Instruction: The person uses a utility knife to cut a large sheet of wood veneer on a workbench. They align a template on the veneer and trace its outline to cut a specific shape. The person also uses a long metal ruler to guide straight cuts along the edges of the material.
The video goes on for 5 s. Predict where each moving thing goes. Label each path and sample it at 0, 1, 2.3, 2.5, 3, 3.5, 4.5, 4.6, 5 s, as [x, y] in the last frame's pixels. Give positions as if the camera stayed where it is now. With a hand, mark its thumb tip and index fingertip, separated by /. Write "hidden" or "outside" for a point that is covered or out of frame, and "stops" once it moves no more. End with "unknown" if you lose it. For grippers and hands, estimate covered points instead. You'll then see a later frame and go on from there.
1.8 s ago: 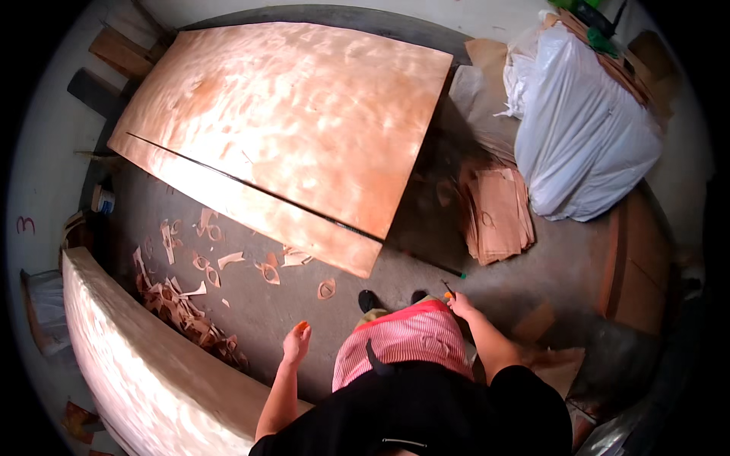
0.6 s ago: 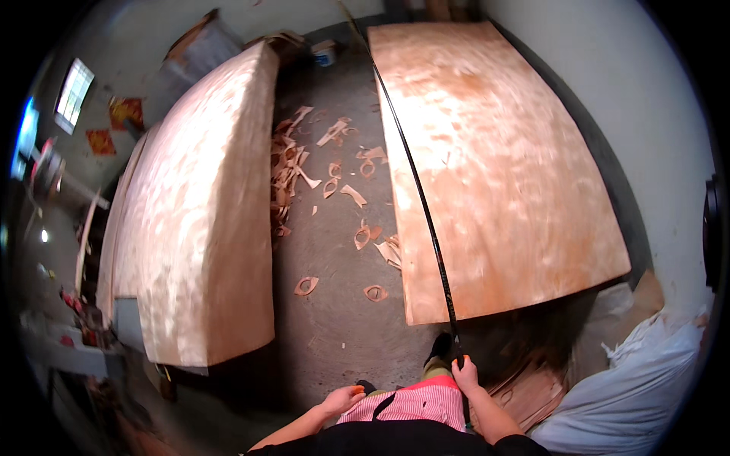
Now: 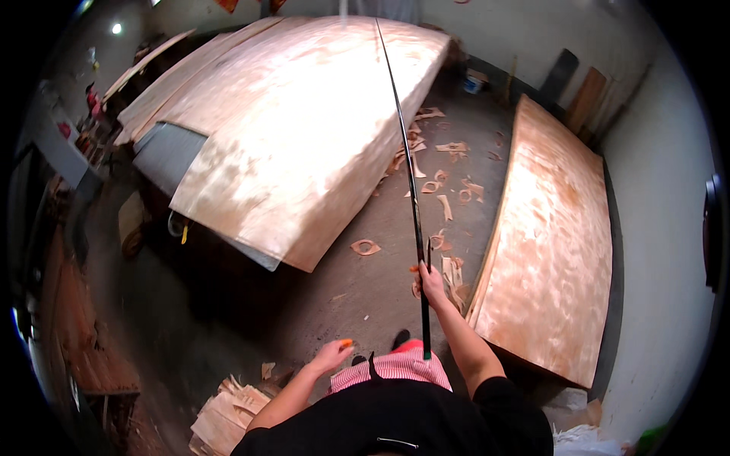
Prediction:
long black rod: [408, 165] [262, 136] [261, 147] [266, 148] [288, 136] hidden hidden hidden hidden
utility knife: [429, 254] [215, 216] [343, 262] [340, 275] [281, 234] [294, 236] [523, 333] [540, 332] [560, 327]
large wood veneer sheet: [314, 142] [314, 142] [354, 153] [355, 154] [365, 139] [367, 132] [481, 190] [490, 195] [501, 204]
left hand: [353, 350]/[351, 344] [223, 264]/[222, 262] [236, 274]/[238, 275] [236, 268]/[237, 268] [252, 263]/[258, 260] [243, 260]/[251, 261] [393, 276]/[390, 294] [402, 277]/[400, 298] [413, 272]/[418, 289]
right hand: [422, 263]/[414, 271] [226, 210]/[212, 208] [341, 253]/[341, 252] [335, 267]/[335, 265] [270, 242]/[275, 239] [279, 238]/[282, 243] [505, 331]/[505, 332] [521, 332]/[521, 332] [544, 328]/[543, 329]

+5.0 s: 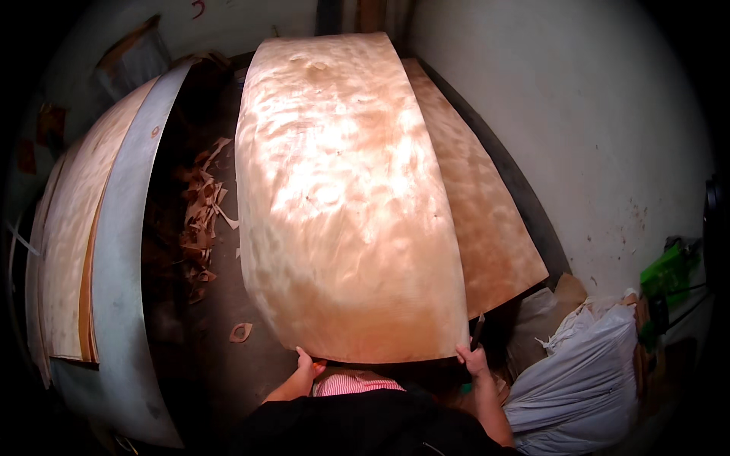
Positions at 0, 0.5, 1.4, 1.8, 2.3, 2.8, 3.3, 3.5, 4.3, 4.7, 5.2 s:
utility knife: [477, 332] [471, 327] [480, 322] [473, 313] [480, 305] [514, 289] [505, 296] [500, 301] [499, 312] [533, 354] [578, 357]
large wood veneer sheet: [342, 194] [333, 210] [316, 199] [313, 197] [317, 209] [346, 237] [331, 241] [333, 246] [369, 255] [391, 232] [361, 165]
left hand: [298, 345]/[315, 351] [282, 352]/[287, 350] [293, 351]/[297, 348] [298, 341]/[302, 341] [317, 341]/[319, 339] [345, 352]/[348, 353] [337, 353]/[343, 356] [337, 355]/[343, 358] [334, 352]/[334, 353] [323, 356]/[322, 360] [346, 366]/[347, 370]
right hand: [458, 346]/[458, 346] [454, 338]/[456, 344] [466, 332]/[471, 327] [460, 322]/[463, 323] [471, 310]/[479, 303] [507, 299]/[514, 294] [500, 306]/[508, 305] [496, 310]/[505, 308] [488, 318]/[497, 313] [527, 354]/[532, 357] [573, 358]/[579, 361]

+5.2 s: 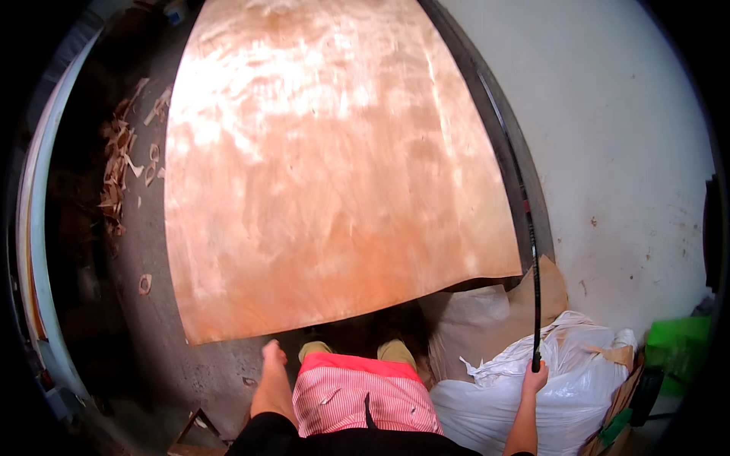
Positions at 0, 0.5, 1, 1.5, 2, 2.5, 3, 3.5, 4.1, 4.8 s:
long black rod: [525, 205] [395, 141] [314, 187] [201, 201] [94, 186] [37, 202] [27, 221] hidden hidden hidden
utility knife: [536, 361] [414, 379] [353, 386] [260, 374] [166, 343] [75, 271] hidden hidden [39, 260] [40, 276]
left hand: [277, 341]/[277, 346] [246, 350]/[240, 341] [209, 407]/[210, 404] [172, 388]/[173, 380] [131, 386]/[132, 380] [96, 362]/[98, 360] [56, 345]/[58, 343] [35, 327]/[38, 325] [65, 332]/[70, 334] [60, 335]/[68, 336]
right hand: [531, 361]/[536, 366] [404, 390]/[409, 385] [350, 400]/[355, 395] [302, 412]/[313, 405] [165, 349]/[168, 350] [77, 280]/[77, 278] [61, 276]/[63, 274] [48, 282]/[52, 282] [43, 273]/[46, 276] [41, 283]/[44, 282]

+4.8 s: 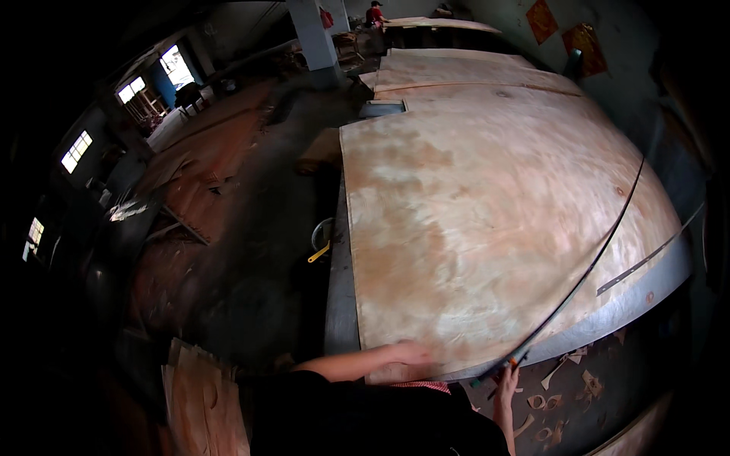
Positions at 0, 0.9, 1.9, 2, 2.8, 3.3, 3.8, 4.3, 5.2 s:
long black rod: [595, 260] [520, 184] stops
utility knife: [519, 360] [540, 421] [625, 341] [632, 328] [634, 293] [637, 293] [648, 284] [645, 360] [579, 395]
large wood veneer sheet with knot: [502, 217] [503, 221] [503, 221] [503, 221] [503, 221] [597, 225] [615, 231] [597, 273] [511, 245]
left hand: [435, 361]/[428, 357] [418, 290]/[411, 287] [584, 341]/[581, 341] [591, 337]/[588, 338] [611, 317]/[608, 328] [572, 308]/[571, 310] [572, 321]/[570, 323] [564, 404]/[565, 404] outside
right hand: [510, 364]/[508, 359] [536, 426]/[544, 418] [625, 352]/[629, 340] [632, 335]/[636, 323] [636, 302]/[636, 294] [636, 295]/[635, 296] [645, 278]/[645, 283] [642, 355]/[641, 359] [582, 390]/[580, 394]

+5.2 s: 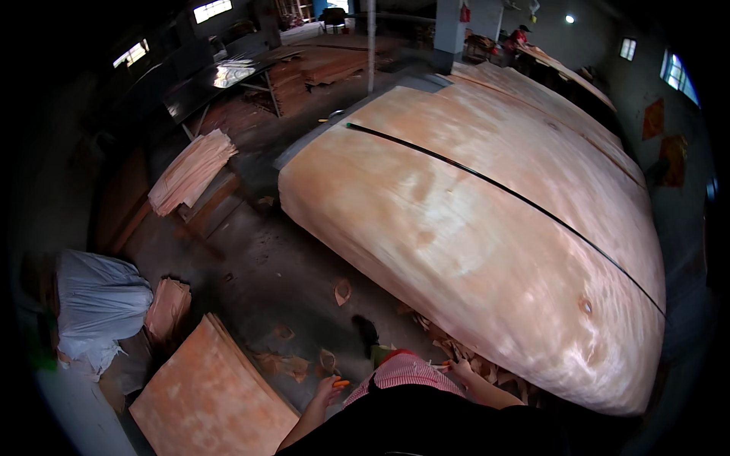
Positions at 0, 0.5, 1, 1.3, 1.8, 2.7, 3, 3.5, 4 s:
utility knife: [445, 366] [389, 282] [327, 241] [284, 224] [240, 190] [230, 219] [228, 226] [228, 250] [235, 240]
left hand: [334, 375]/[340, 378] [283, 314]/[288, 317] [233, 292]/[233, 295] [200, 244]/[204, 248] [182, 205]/[186, 207] [190, 169]/[189, 164] [192, 168]/[191, 167] [186, 172]/[183, 167] [183, 163]/[181, 162]
right hand: [450, 362]/[447, 366] [385, 289]/[383, 294] [323, 248]/[325, 250] [283, 230]/[284, 234] [237, 194]/[235, 198] [226, 221]/[224, 225] [223, 229]/[222, 232] [222, 253]/[222, 254] [230, 242]/[230, 247]

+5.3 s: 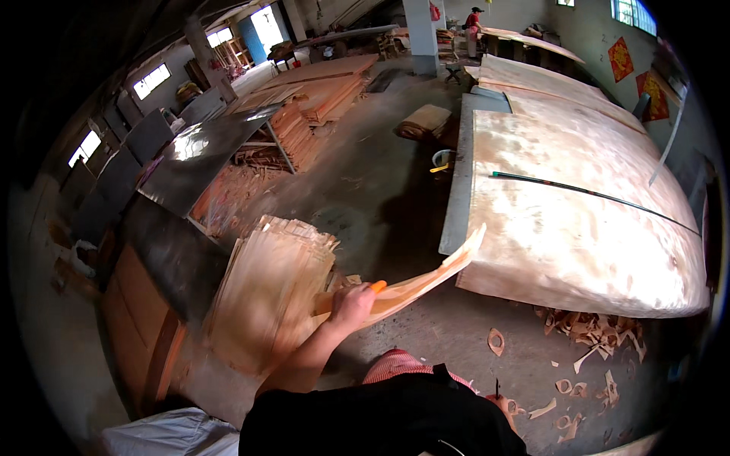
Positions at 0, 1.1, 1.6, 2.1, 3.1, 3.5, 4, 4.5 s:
utility knife: [497, 390] hidden [649, 376] [681, 325] [686, 297] [685, 298] [686, 290] [689, 296]
small veneer pieces with cutouts: [399, 294] [642, 308] [671, 299] [682, 250] [660, 273] [668, 275] [662, 278] [666, 288]
left hand: [374, 293]/[377, 291] [647, 288]/[650, 289] [674, 279]/[675, 277] [676, 243]/[674, 245] [670, 289]/[670, 291] [680, 292]/[677, 296] [669, 291]/[665, 280] [672, 293]/[670, 280]
right hand: [492, 396]/[488, 398] [604, 389]/[601, 391] [646, 375]/[644, 377] [679, 326]/[677, 325] [685, 295]/[683, 295] [684, 294]/[682, 296] [684, 289]/[683, 292] [687, 299]/[687, 300]

